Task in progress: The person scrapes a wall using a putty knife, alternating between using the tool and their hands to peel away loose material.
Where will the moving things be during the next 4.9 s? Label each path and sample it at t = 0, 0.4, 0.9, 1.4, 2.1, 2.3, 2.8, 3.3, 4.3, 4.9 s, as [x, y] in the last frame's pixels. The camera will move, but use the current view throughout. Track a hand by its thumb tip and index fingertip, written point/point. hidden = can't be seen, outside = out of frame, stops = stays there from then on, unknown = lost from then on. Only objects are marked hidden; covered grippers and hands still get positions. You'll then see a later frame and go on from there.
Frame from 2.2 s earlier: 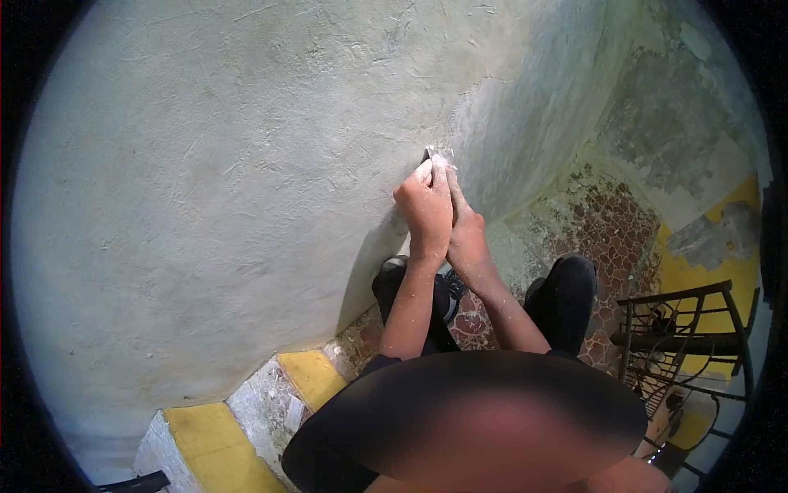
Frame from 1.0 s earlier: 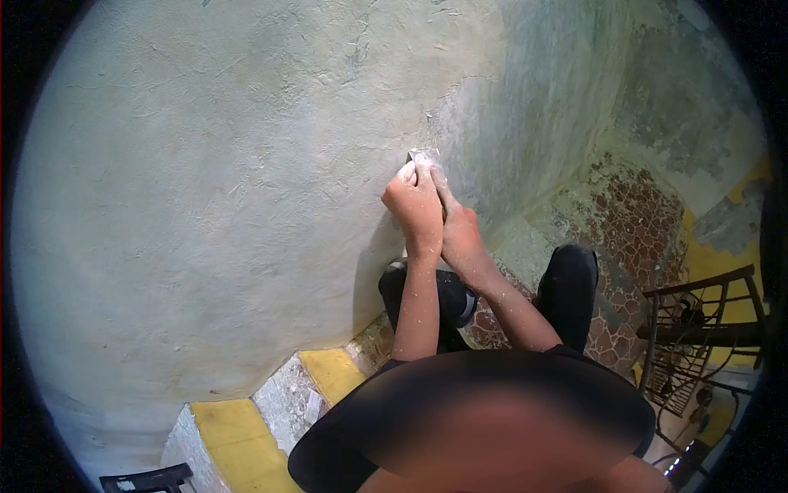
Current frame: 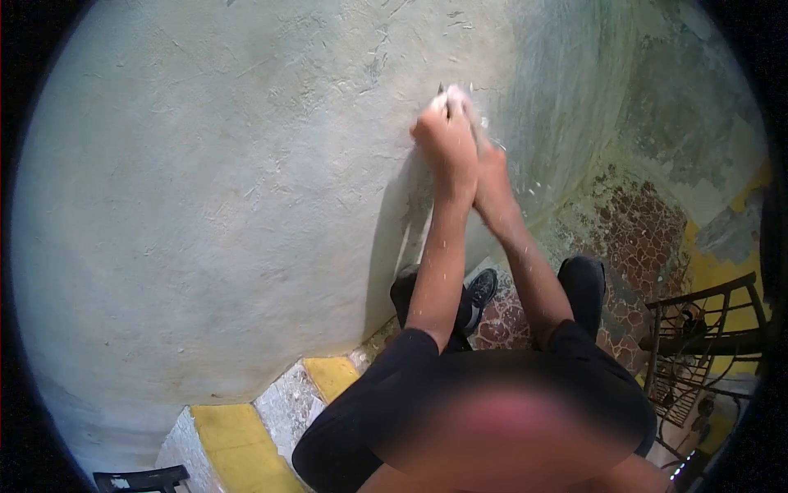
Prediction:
putty knife with wooden handle: [465, 113] [489, 170] [441, 202] [469, 155] [466, 115] [468, 129] [462, 153] [462, 140] [511, 264] [517, 247]
left hand: [453, 95]/[452, 109] [459, 170]/[465, 169] [468, 238]/[464, 228] [474, 237]/[462, 232] [475, 242]/[461, 237] [477, 241]/[462, 238] [479, 239]/[465, 238] [508, 232]/[499, 228] [500, 241]/[495, 234] [495, 224]/[485, 210]
right hand: [445, 154]/[464, 107] [482, 190]/[490, 144] [444, 223]/[441, 179] [472, 177]/[467, 126] [469, 143]/[459, 88] [476, 156]/[459, 103] [472, 172]/[456, 124] [469, 165]/[461, 114] [505, 276]/[532, 240] [526, 255]/[510, 272]

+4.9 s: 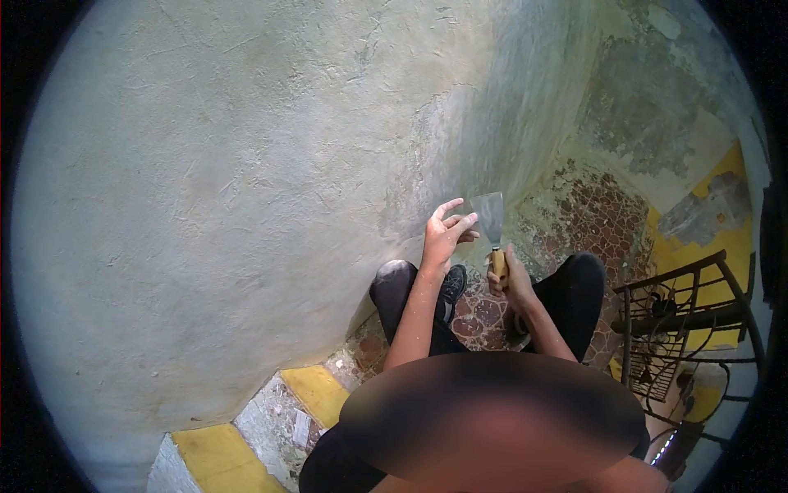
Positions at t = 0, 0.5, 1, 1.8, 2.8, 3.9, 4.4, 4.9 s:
putty knife with wooden handle: [495, 239] [498, 221] [477, 156] [473, 141] [474, 132] [456, 121] [439, 223] [428, 223]
left hand: [473, 217]/[461, 203] [466, 231]/[453, 226] [466, 234]/[451, 230] [467, 231]/[453, 227] [471, 233]/[457, 231] [467, 234]/[453, 235] [461, 239]/[450, 237] [456, 238]/[462, 240]
right hand: [505, 246]/[489, 264] [501, 229]/[497, 226] [490, 161]/[473, 167] [478, 145]/[468, 162] [473, 139]/[469, 158] [462, 131]/[455, 150] [446, 232]/[446, 246] [415, 245]/[415, 221]

